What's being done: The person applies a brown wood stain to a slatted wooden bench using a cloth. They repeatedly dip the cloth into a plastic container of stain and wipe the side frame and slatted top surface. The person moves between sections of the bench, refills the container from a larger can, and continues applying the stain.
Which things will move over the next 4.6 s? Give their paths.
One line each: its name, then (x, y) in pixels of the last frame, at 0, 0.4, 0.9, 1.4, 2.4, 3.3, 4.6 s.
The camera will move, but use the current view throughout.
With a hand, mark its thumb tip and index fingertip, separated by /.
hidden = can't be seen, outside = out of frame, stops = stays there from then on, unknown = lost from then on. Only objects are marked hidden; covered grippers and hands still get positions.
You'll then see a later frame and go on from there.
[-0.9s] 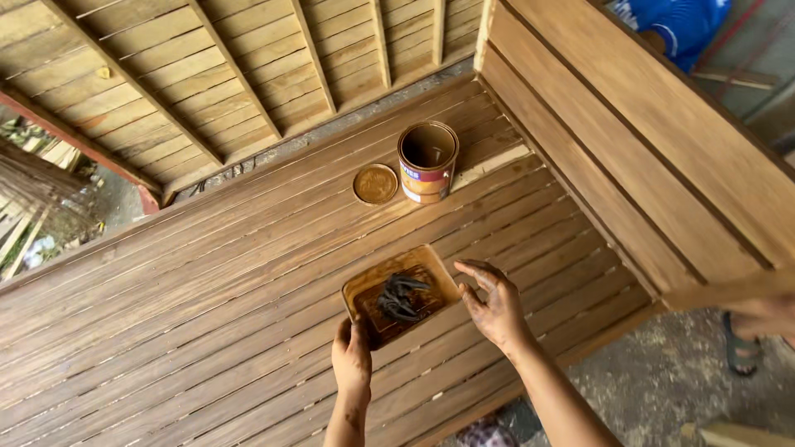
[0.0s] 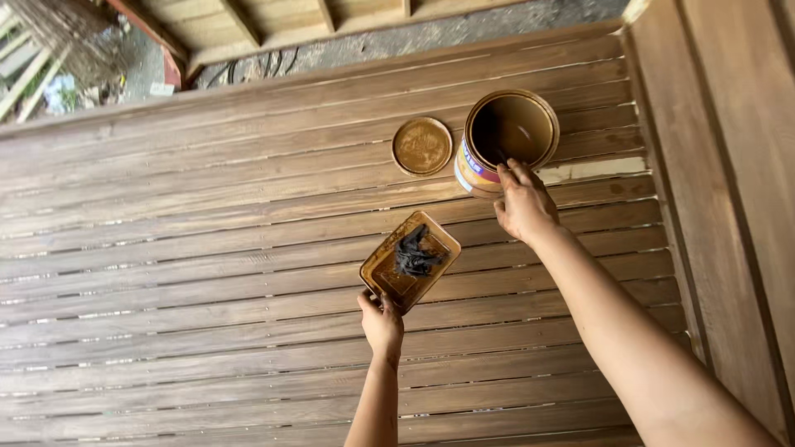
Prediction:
rectangular plastic stain container: (410, 262) (400, 253) (395, 252) (382, 261) (375, 254) stops
dark crumpled cloth: (416, 252) (405, 250) (400, 248) (392, 252) (383, 245) stops
large open can of wood stain: (506, 142) (501, 145) (476, 205) (469, 265) (458, 280) (432, 282) (436, 286)
left hand: (384, 293)/(374, 291) (388, 282)/(379, 283) (395, 283)/(371, 257) (423, 301)/(412, 270) (424, 291)/(403, 284) (371, 314)/(362, 311) (367, 310)/(358, 307)
right hand: (503, 206)/(508, 166) (484, 194)/(492, 175) (492, 253)/(478, 239) (493, 294)/(472, 286) (470, 320)/(477, 291) (426, 311)/(452, 284) (428, 309)/(451, 280)

